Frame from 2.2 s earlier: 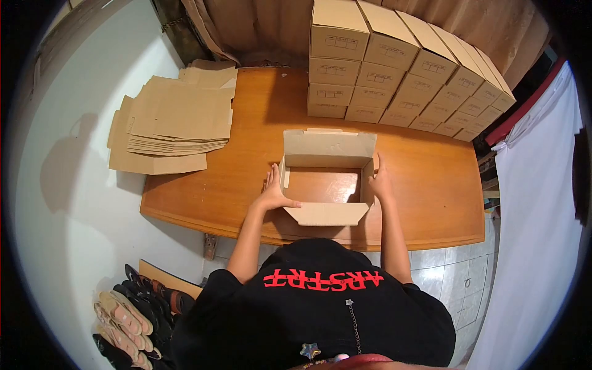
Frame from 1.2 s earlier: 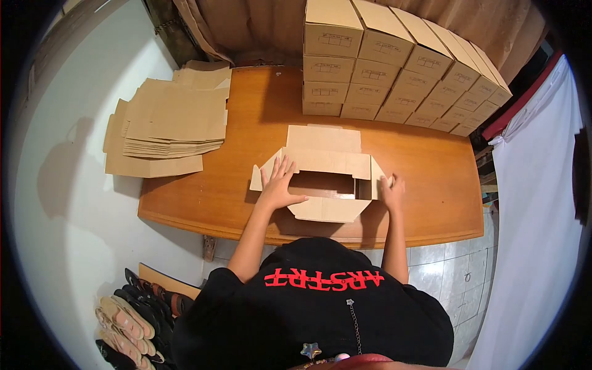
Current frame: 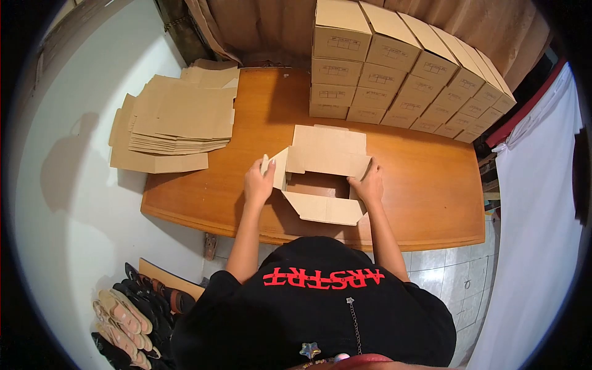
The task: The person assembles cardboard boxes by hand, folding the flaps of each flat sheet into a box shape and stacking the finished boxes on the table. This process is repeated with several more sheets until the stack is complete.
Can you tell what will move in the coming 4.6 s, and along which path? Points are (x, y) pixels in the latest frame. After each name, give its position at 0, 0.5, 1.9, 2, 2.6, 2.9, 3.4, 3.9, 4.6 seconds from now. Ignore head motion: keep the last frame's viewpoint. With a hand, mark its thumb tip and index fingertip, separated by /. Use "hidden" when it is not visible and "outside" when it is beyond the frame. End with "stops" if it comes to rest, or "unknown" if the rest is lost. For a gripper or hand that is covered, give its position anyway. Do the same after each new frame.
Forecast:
brown cardboard box: (324, 178) (328, 178) (330, 170) (329, 169) (321, 148) (314, 139) (324, 161) (328, 157) (330, 159)
left hand: (274, 161)/(265, 159) (317, 188)/(307, 180) (302, 176)/(288, 158) (301, 174)/(286, 160) (296, 164)/(279, 132) (327, 187)/(335, 167) (326, 189)/(322, 173) (301, 168)/(284, 146) (306, 166)/(294, 150)
right hand: (352, 180)/(375, 158) (351, 179)/(376, 158) (353, 181)/(374, 162) (355, 178)/(377, 162) (358, 166)/(370, 159) (362, 160)/(358, 157) (370, 166)/(370, 167) (342, 181)/(360, 159) (342, 192)/(354, 178)

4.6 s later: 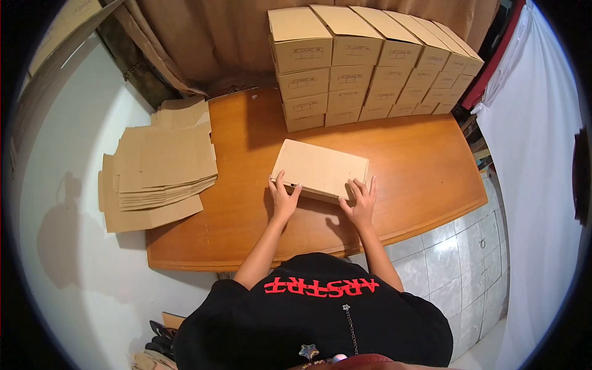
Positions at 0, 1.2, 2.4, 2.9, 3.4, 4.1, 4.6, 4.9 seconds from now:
brown cardboard box: (320, 170) (437, 154) (459, 131) stops
flat cardboard box blank: (166, 157) (166, 157) (166, 157) (166, 157) (166, 157) (166, 157) (160, 153) (156, 149)
left hand: (299, 184)/(283, 171) (438, 178)/(427, 154) (439, 167)/(433, 153) (388, 191)/(386, 184) (276, 217)/(268, 208) (216, 177)/(208, 164) (196, 167)/(192, 159) (180, 159)/(180, 161)
right hand: (341, 200)/(348, 184) (438, 188)/(464, 172) (457, 157)/(479, 149) (381, 196)/(385, 174) (276, 223)/(272, 205) (253, 205)/(251, 191) (258, 201)/(259, 190) (268, 204)/(269, 193)

